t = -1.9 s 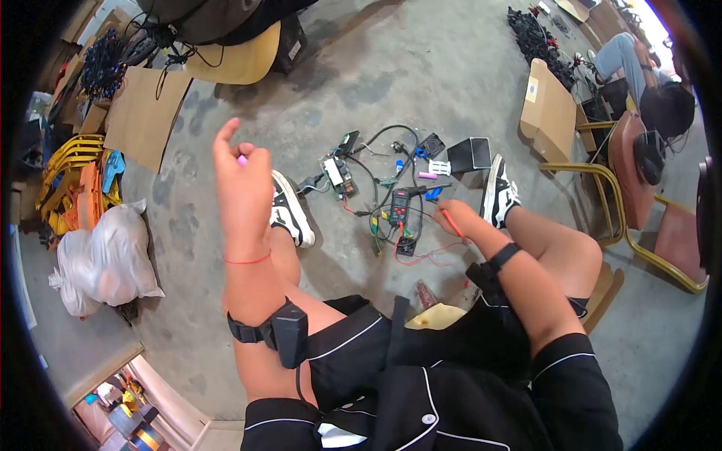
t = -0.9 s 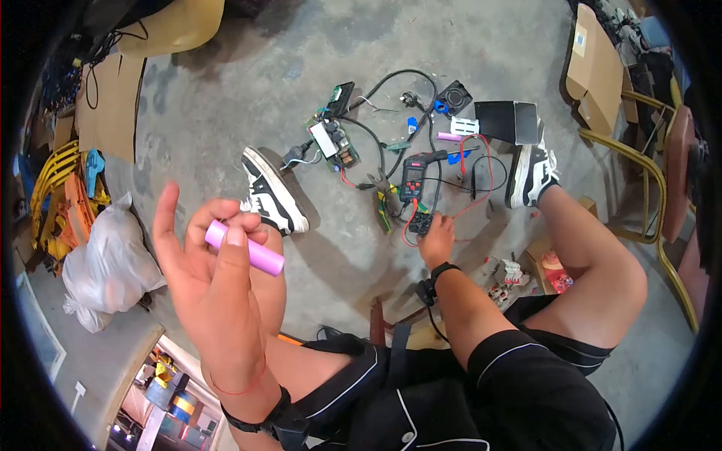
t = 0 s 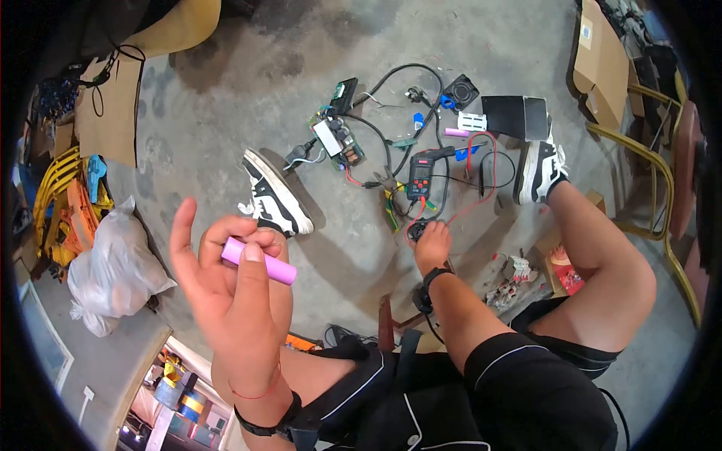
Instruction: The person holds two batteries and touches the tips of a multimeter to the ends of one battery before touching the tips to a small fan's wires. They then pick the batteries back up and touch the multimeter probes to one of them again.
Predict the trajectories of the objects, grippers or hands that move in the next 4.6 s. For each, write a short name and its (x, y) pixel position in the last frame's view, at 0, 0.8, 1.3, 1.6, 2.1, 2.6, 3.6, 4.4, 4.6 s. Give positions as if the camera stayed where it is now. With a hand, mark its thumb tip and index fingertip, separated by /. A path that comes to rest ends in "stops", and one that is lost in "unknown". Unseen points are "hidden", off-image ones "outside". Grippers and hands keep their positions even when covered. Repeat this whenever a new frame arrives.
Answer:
pink cylindrical battery: (259, 260) (493, 289) (467, 295) (486, 242) hidden hidden hidden (601, 243) (665, 224)
small black fan with wires: (419, 230) (444, 234) (320, 134) (250, 97) (145, 186) (122, 239) hidden hidden (446, 365)
left hand: (252, 246)/(197, 202) (455, 334)/(426, 263) (265, 199)/(426, 109) (174, 165)/(382, 53) (121, 226)/(214, 150) (115, 286)/(142, 181) (543, 264)/(542, 211) (518, 239)/(501, 231) (505, 300)/(513, 285)
right hand: (415, 242)/(431, 229) (452, 282)/(511, 200) (465, 333)/(514, 262) (496, 288)/(502, 195) (641, 226)/(597, 165) (643, 250)/(583, 191) (577, 300)/(561, 257) (579, 283)/(557, 236) (655, 284)/(659, 118)

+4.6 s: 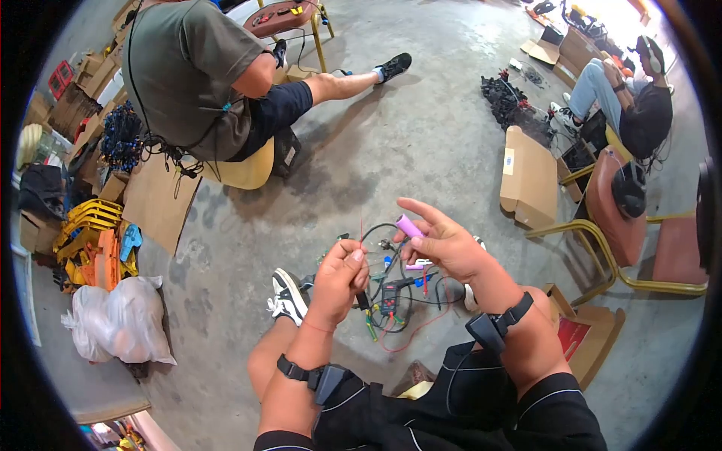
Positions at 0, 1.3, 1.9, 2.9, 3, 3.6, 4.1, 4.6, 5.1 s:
pink cylindrical battery: (411, 229) (412, 225) (414, 230) (411, 246) (412, 247) (414, 234) (408, 230) stops
small black fan with wires: (362, 300) hidden hidden hidden hidden hidden (380, 289) (387, 294) (387, 291)
left hand: (358, 249)/(363, 251) (382, 261)/(381, 262) (375, 256)/(375, 258) (376, 257)/(377, 260) (376, 257)/(378, 260) (384, 257)/(387, 247) (381, 258)/(386, 261) (385, 258)/(389, 259) (384, 258)/(392, 251)
right hand: (412, 243)/(398, 207) (419, 232)/(408, 208) (417, 231)/(409, 210) (431, 269)/(397, 223) (432, 271)/(398, 226) (421, 246)/(406, 218) (415, 244)/(403, 217) (412, 243)/(401, 216) (417, 236)/(402, 218)

